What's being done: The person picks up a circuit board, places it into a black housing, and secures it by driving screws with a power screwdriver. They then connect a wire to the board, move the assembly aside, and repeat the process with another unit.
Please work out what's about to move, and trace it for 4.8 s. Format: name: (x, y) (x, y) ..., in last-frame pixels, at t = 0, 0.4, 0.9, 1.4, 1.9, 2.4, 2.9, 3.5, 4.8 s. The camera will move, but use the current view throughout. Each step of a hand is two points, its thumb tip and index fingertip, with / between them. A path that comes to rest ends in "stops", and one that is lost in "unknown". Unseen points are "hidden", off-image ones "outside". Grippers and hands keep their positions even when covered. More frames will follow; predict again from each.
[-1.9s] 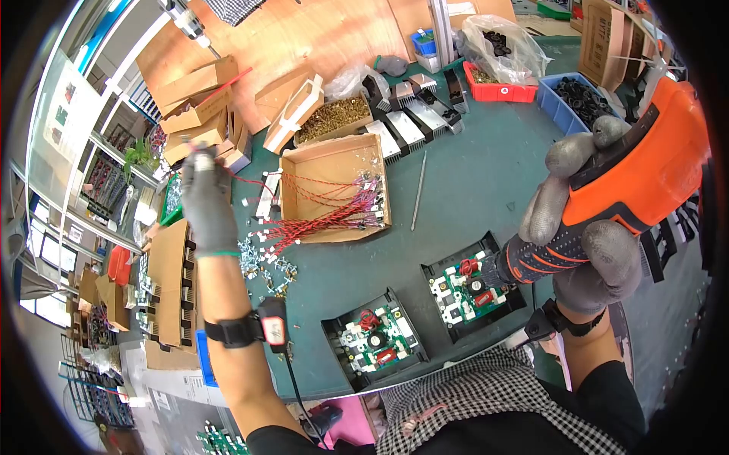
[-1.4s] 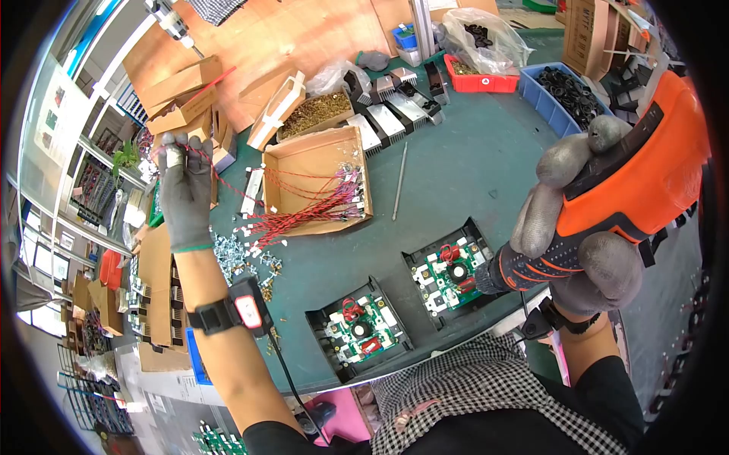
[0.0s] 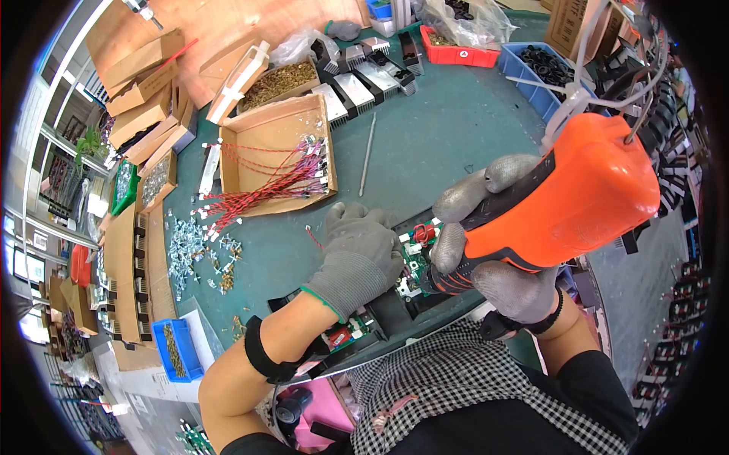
orange power screwdriver: (547, 210) (539, 226) (527, 242) (489, 216) (506, 236) (437, 220) (568, 238) (575, 270) (497, 222)
red twisted wire with white connector: (316, 240) (315, 238) (315, 243) (314, 250) hidden hidden hidden (339, 224) (339, 224)
left hand: (393, 255)/(386, 254) (394, 260)/(384, 250) (397, 259)/(386, 248) (397, 262)/(391, 249) (459, 266)/(334, 50) (496, 261)/(358, 59) (520, 207)/(498, 52) (546, 279)/(580, 53) (399, 312)/(409, 271)
right hand: (448, 285)/(487, 166) (427, 283)/(456, 195) (420, 280)/(427, 213) (419, 271)/(415, 210) (385, 280)/(387, 219) (376, 298)/(383, 225) (402, 302)/(406, 202) (381, 282)/(393, 187) (418, 279)/(429, 180)

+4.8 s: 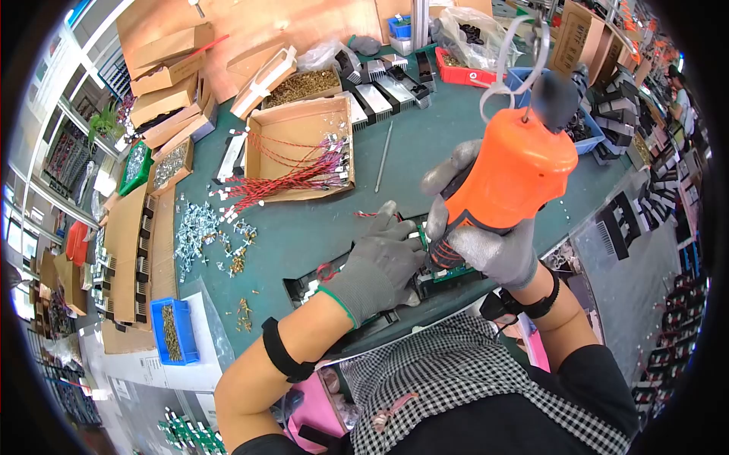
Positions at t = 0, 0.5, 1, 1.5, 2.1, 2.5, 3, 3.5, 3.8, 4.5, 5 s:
orange power screwdriver: (507, 182) (502, 168) (387, 178) (350, 177) (435, 203) (461, 210) (446, 206) (420, 230) (412, 244) (382, 195) (437, 182)
left hand: (411, 294)/(422, 256) (286, 279)/(279, 267) (236, 272)/(233, 268) (242, 267)/(238, 262) (319, 309)/(306, 288) (344, 315)/(323, 288) (347, 335)/(339, 317) (347, 337)/(338, 321) (340, 336)/(337, 321) (291, 295)/(279, 273) (317, 297)/(304, 263)
right hand: (446, 232)/(457, 150) (494, 212)/(462, 90) (358, 238)/(359, 102) (319, 238)/(325, 86) (388, 260)/(384, 67) (374, 284)/(367, 111) (367, 277)/(377, 178) (344, 284)/(328, 224) (333, 282)/(338, 220) (326, 257)/(338, 98) (358, 271)/(340, 209)

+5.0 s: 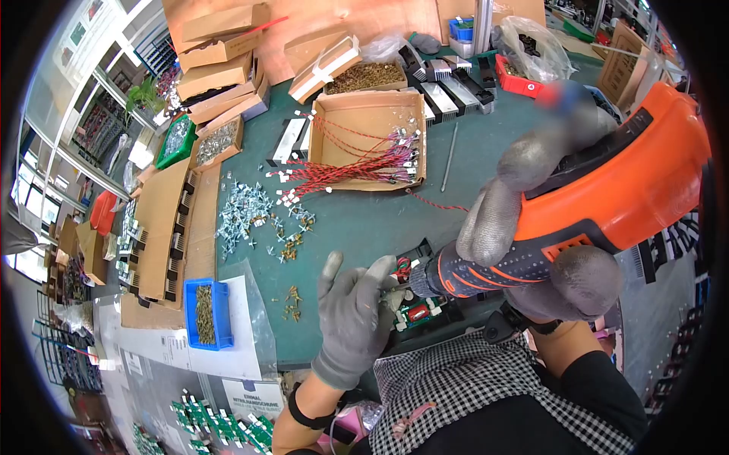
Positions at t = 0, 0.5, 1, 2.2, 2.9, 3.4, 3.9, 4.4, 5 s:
orange power screwdriver: (592, 199) (598, 193) (617, 123) (501, 273) (480, 268) (399, 278) (331, 311) (506, 226) (540, 213)
red twisted wire with white connector: hidden hidden (377, 163) (326, 228) (325, 232) (327, 230) (334, 232) (340, 234) (340, 234)
left hand: (391, 291)/(390, 257) (400, 285)/(402, 251) (377, 161)/(372, 152) (359, 295)/(360, 291) (373, 294)/(373, 284) (379, 339)/(387, 292) (388, 346)/(394, 298) (384, 356)/(384, 310) (390, 357)/(381, 313)
right hand: (518, 266)/(502, 208) (521, 233)/(496, 155) (591, 155)/(580, 78) (408, 348)/(432, 225) (387, 334)/(398, 245) (339, 341)/(328, 280) (325, 354)/(300, 301) (409, 313)/(395, 242) (477, 271)/(491, 186)

